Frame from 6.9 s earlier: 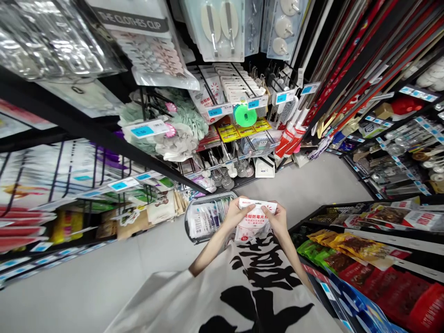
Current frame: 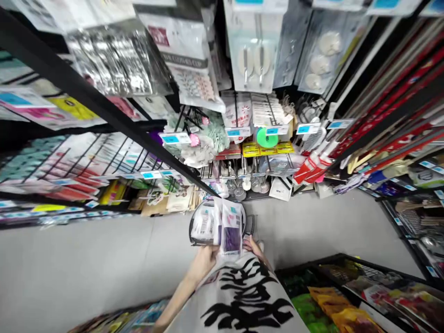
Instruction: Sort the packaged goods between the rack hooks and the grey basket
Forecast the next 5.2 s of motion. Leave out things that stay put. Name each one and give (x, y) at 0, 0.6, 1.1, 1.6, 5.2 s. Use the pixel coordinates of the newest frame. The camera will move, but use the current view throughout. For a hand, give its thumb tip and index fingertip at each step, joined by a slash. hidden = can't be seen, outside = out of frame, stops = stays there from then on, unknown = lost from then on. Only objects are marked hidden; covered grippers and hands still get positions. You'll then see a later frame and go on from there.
white pack of purple sleeve covers: (218, 222) (226, 220) (177, 249) hidden (171, 235)
white pack of purple sleeve covers: (232, 228) (255, 235) (276, 232) (236, 250) (235, 263)
left hand: (217, 250)/(217, 260) (241, 239)/(238, 227) (191, 242)/(201, 234) unknown
right hand: (249, 237)/(245, 242) (267, 234)/(269, 223) (269, 225)/(268, 220) (219, 236)/(220, 233) (234, 268)/(237, 265)

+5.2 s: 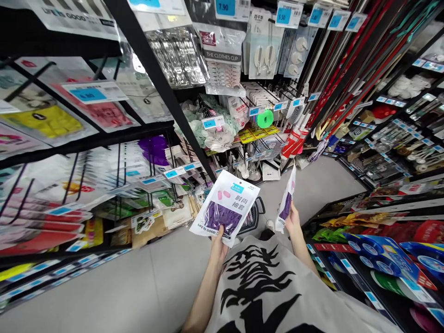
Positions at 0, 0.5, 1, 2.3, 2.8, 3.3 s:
white pack of purple sleeve covers: (225, 207) (226, 209) (205, 207) (197, 209) (191, 211) (232, 202)
white pack of purple sleeve covers: (287, 199) (285, 208) (284, 210) (301, 204) (296, 188) (261, 198)
left hand: (223, 223)/(217, 217) (218, 224)/(227, 221) (231, 222)/(234, 215) (233, 227)/(235, 213) (226, 231)/(230, 218) (228, 221)/(230, 216)
right hand: (288, 200)/(287, 201) (286, 199)/(284, 200) (273, 205)/(268, 205) (290, 196)/(283, 203) (311, 199)/(309, 200) (262, 210)/(261, 205)

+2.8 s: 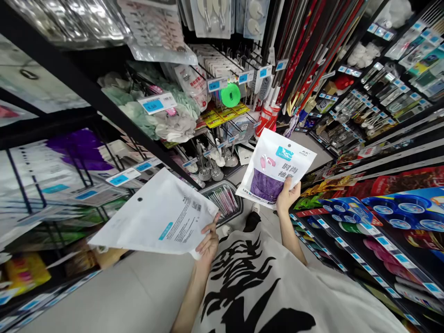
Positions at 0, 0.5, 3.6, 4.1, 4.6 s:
white pack of purple sleeve covers: (161, 218) (210, 196) hidden hidden (27, 190)
white pack of purple sleeve covers: (275, 169) (241, 187) hidden hidden hidden
left hand: (210, 226)/(212, 213) (210, 217)/(211, 211) unknown
right hand: (291, 178)/(288, 179) (244, 199)/(242, 194) unknown

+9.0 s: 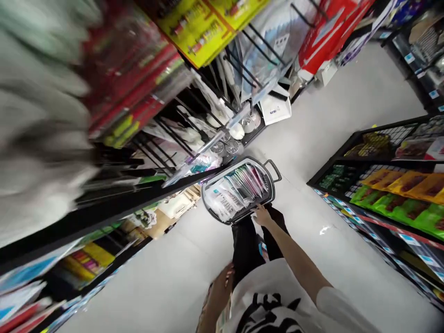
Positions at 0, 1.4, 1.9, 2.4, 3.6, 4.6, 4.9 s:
white pack of black sleeve covers: hidden (235, 254) (373, 321) hidden outside hidden outside
left hand: (233, 271)/(237, 265) (241, 286)/(238, 265) outside/(314, 330) outside outside unknown
right hand: (254, 217)/(251, 210) (268, 261)/(263, 244) outside/(374, 325) outside outside outside unknown

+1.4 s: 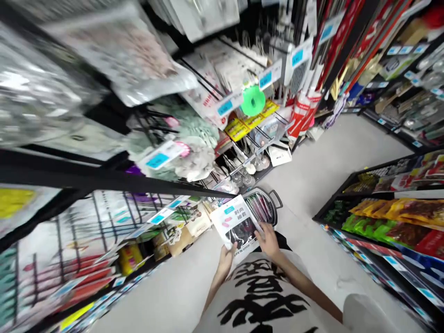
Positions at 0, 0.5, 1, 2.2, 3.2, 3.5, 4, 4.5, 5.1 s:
white pack of black sleeve covers: (237, 228) (274, 213) (279, 220) (279, 217) (289, 219) (264, 213) (279, 231) stops
left hand: (238, 242)/(238, 240) (265, 245)/(260, 223) (268, 265)/(258, 236) (269, 259)/(264, 248) (278, 267)/(278, 248) (264, 248)/(255, 228) (271, 267)/(268, 243) stops
right hand: (255, 234)/(254, 227) (292, 233)/(293, 242) (311, 253)/(309, 261) (310, 248)/(309, 256) (297, 258)/(298, 232) (302, 295)/(279, 272) (309, 247)/(296, 235) (316, 248)/(298, 236) (315, 245)/(298, 233)

